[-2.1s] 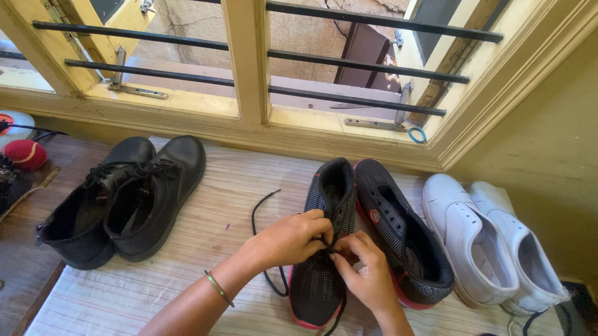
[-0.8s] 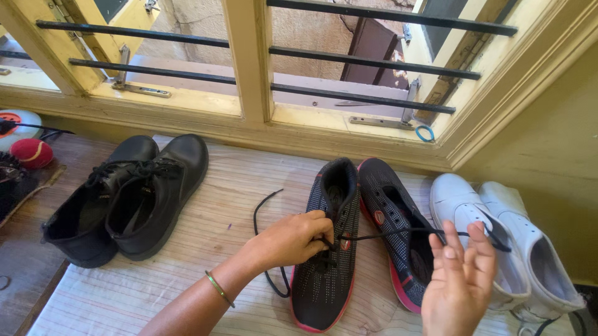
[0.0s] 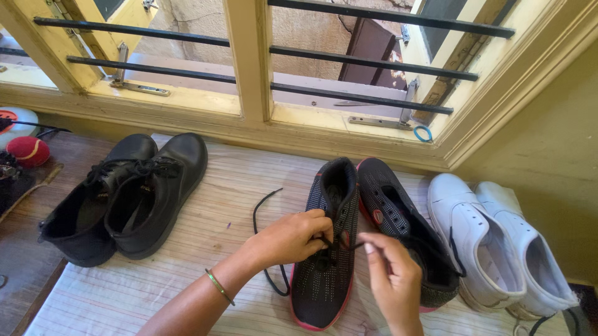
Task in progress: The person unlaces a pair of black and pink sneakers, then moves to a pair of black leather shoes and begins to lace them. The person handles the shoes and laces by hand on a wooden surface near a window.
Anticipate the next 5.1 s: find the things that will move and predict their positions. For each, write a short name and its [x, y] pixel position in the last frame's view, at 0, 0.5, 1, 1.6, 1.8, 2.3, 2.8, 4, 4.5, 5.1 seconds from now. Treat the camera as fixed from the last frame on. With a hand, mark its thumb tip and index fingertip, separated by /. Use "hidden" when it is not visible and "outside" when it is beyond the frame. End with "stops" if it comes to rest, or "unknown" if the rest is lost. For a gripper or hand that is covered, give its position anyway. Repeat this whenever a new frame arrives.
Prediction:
black shoelace: [344, 245] [327, 250] [323, 249] [319, 249] [318, 249] [315, 245] [316, 239] [333, 254] [336, 255] [330, 246]
left hand: [322, 245]/[326, 240] [321, 245]/[326, 239] [325, 235]/[323, 229] [322, 229]/[320, 215] [316, 226]/[319, 214] [309, 220]/[321, 210] [309, 222]/[325, 210] [310, 227]/[329, 211] stops
right hand: [369, 246]/[366, 233] [338, 254]/[338, 240] [337, 253]/[338, 239] [327, 257]/[327, 240] [327, 256]/[327, 243] [326, 250]/[328, 233] [323, 244]/[324, 231] [349, 253]/[346, 268] [359, 264]/[346, 265] [322, 251]/[325, 227]

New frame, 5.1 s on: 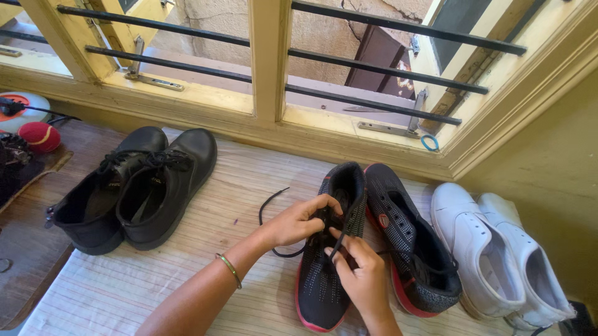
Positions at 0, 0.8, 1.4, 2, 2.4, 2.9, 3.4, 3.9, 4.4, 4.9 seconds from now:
black shoelace: [336, 247] [354, 245] [363, 238] [362, 239] [364, 249] [359, 252] [360, 247] [376, 245] [395, 241] [388, 249]
right hand: [329, 252]/[333, 229] [380, 249]/[382, 241] [409, 264]/[427, 246] [383, 252]/[388, 251] [360, 261]/[369, 245] [371, 252]/[368, 242] [369, 256]/[366, 246] [413, 253]/[391, 238] [464, 276]/[425, 264] [450, 282]/[403, 287]

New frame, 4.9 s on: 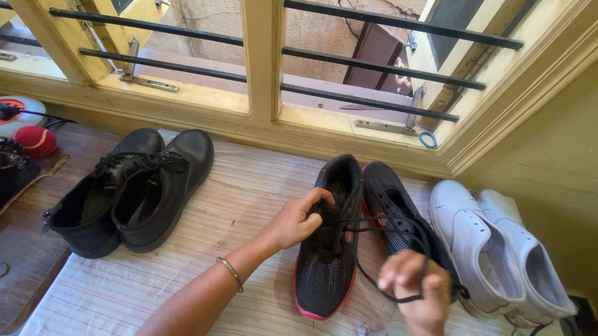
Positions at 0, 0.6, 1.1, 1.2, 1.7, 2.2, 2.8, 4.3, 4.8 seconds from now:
black shoelace: [387, 247] [373, 246] [377, 255] [370, 253] [359, 255] [346, 254] [334, 250] [323, 236] [333, 235]
left hand: [316, 216]/[330, 201] [318, 215]/[331, 200] [317, 216]/[330, 200] [316, 215]/[329, 198] [321, 215]/[330, 212] [334, 234]/[331, 218] [332, 234]/[328, 231] [313, 206]/[313, 209] [329, 224]/[335, 218]
right hand: [449, 280]/[402, 286] [351, 240]/[355, 232] [443, 310]/[396, 268] [410, 297]/[361, 278] [365, 298]/[333, 270] [340, 311]/[320, 289] [329, 295]/[321, 280] [326, 264]/[327, 244] [326, 263]/[325, 246]

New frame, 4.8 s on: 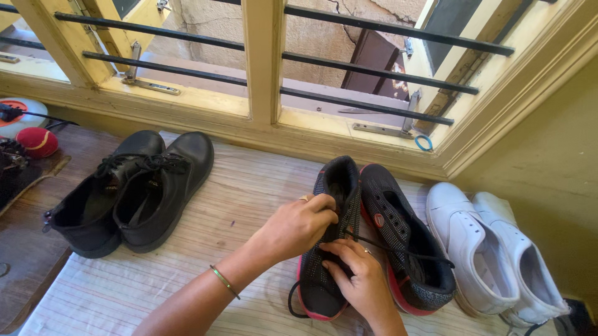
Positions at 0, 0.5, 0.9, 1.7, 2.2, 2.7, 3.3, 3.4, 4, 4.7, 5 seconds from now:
black shoelace: [332, 236] [337, 234] [349, 238] [345, 246] [311, 203] [283, 193] [320, 232] [321, 232] [322, 234] [327, 241] [327, 242]
left hand: [328, 225]/[334, 219] [326, 217]/[334, 216] [323, 215]/[335, 213] [338, 248]/[343, 238] [252, 152]/[281, 159] [127, 128]/[154, 116] [312, 232]/[312, 224] [314, 231]/[314, 223] [314, 200]/[312, 193] [325, 223]/[326, 211] [327, 226]/[324, 221]
right hand: [325, 264]/[324, 247] [331, 260]/[329, 244] [353, 250]/[359, 236] [347, 256]/[355, 237] [323, 269]/[325, 252] [315, 269]/[317, 250] [321, 266]/[321, 249] [320, 266]/[321, 249] [316, 273]/[320, 250] [326, 259]/[330, 235] [327, 255]/[333, 232]

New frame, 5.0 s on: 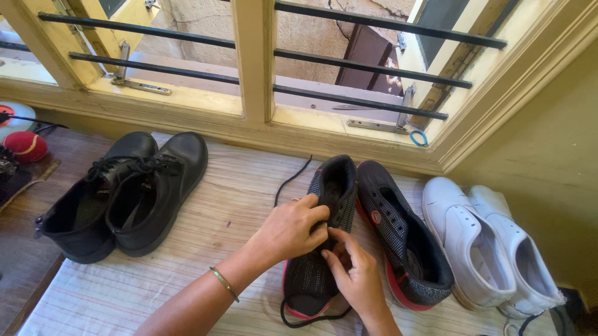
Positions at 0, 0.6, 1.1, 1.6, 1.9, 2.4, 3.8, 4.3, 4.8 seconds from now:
black shoelace: [324, 241] [336, 239] [343, 257] [378, 249] [365, 251] [351, 242] [326, 231] [324, 227] [335, 235]
left hand: [324, 226]/[321, 220] [331, 238]/[333, 233] [326, 235]/[330, 231] [326, 235]/[330, 231] [330, 240]/[332, 233] [332, 242]/[332, 232] [322, 216]/[320, 227] [317, 215]/[321, 224] [334, 236]/[318, 229]
right hand: [324, 254]/[330, 231] [342, 242]/[342, 232] [342, 269]/[355, 272] [503, 286]/[492, 264] [406, 248]/[421, 226] [354, 248]/[358, 231] [319, 269]/[326, 265] stops

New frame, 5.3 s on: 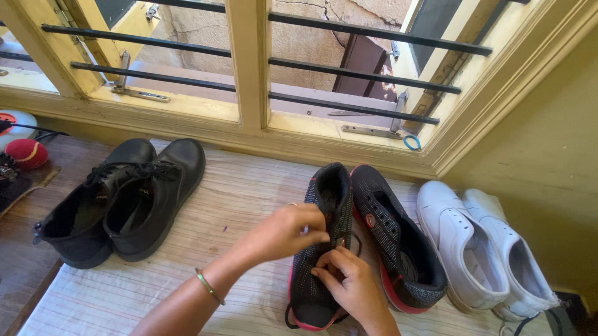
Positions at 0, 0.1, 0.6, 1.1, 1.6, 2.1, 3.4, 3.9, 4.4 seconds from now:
black shoelace: [327, 240] [313, 239] [324, 240] [304, 240] [298, 240] [320, 248] [316, 246] [331, 244] [331, 242]
left hand: [325, 238]/[322, 231] [318, 221]/[319, 220] [321, 248]/[311, 233] [317, 216]/[320, 220] [293, 196]/[292, 188] [327, 251]/[332, 237] [322, 228]/[315, 224] [321, 221]/[314, 218] [320, 225]/[314, 219]
right hand: [315, 272]/[322, 267] [315, 272]/[322, 268] [315, 272]/[322, 266] [314, 272]/[321, 266] [318, 271]/[324, 267] [332, 259]/[335, 247] [322, 263]/[328, 251] [352, 248]/[351, 231] [354, 244]/[352, 236]

